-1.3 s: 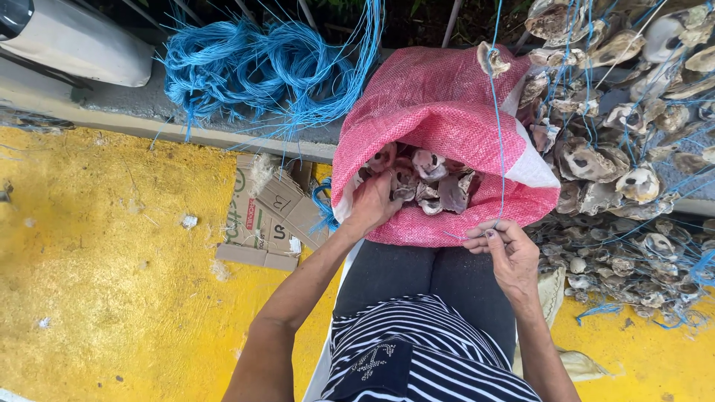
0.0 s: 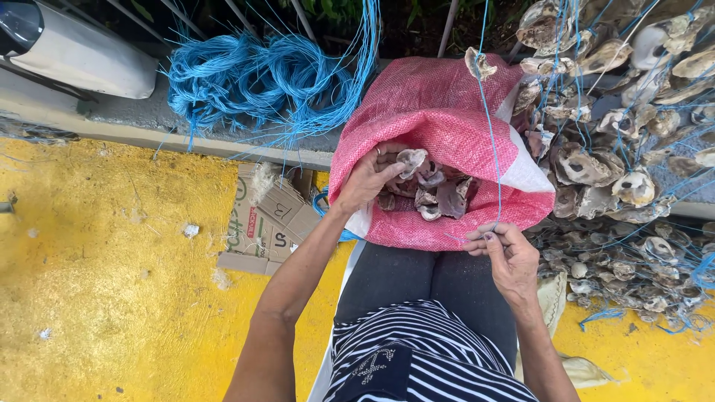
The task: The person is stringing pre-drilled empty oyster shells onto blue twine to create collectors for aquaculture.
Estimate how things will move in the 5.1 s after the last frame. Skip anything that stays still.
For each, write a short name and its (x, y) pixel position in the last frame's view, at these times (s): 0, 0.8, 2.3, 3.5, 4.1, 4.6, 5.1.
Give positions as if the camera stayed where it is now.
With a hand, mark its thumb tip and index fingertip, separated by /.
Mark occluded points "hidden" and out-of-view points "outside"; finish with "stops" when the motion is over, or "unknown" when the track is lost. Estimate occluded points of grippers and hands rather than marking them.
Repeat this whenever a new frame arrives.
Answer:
left hand: (404, 166)/(406, 149) (405, 167)/(407, 147) (404, 139)/(396, 126) (419, 151)/(419, 147) (391, 180)/(394, 170) (404, 168)/(412, 162) (401, 178)/(404, 166)

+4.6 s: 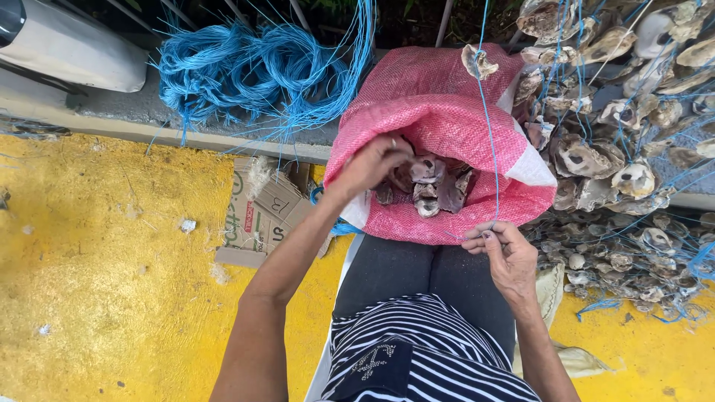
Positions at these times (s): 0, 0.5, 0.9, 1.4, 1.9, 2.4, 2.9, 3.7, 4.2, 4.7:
blue twine strand with threaded shells: (490, 131) (490, 131) (491, 131) (489, 131) (495, 116) (507, 110) (515, 108) (495, 96) (460, 87) (421, 108)
small gray oyster shell: hidden (410, 173) (421, 176) (426, 176) (438, 186) (445, 187) (445, 185) (430, 190) (428, 216) (413, 212)
left hand: (399, 162)/(408, 156) (397, 172)/(400, 160) (415, 186)/(415, 162) (413, 175)/(419, 166) (432, 183)/(438, 169) (435, 180)/(431, 174) (436, 182)/(435, 173) (428, 181)/(426, 174) (429, 204)/(436, 201) (421, 201)/(429, 199)
right hand: (488, 233)/(480, 226) (487, 233)/(480, 227) (487, 234)/(479, 227) (485, 233)/(476, 226) (484, 206)/(478, 199) (490, 192)/(485, 187) (497, 190)/(492, 186) (475, 197)/(470, 193) (447, 209)/(441, 192) (464, 197)/(462, 189)

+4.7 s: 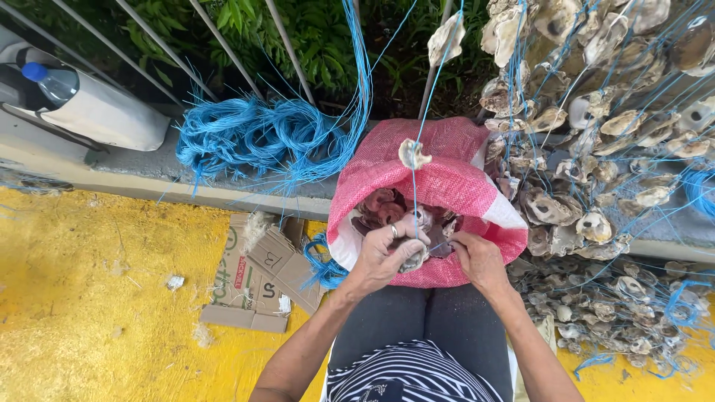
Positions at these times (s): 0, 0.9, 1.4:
blue twine strand with threaded shells: (413, 168) (419, 175) (444, 178)
small gray oyster shell: (411, 255) (403, 256) (397, 249)
left hand: (418, 245)/(425, 243) (409, 242)/(411, 237) (409, 245)/(406, 233)
right hand: (455, 245)/(452, 237) (437, 239)/(431, 235) (425, 241)/(412, 224)

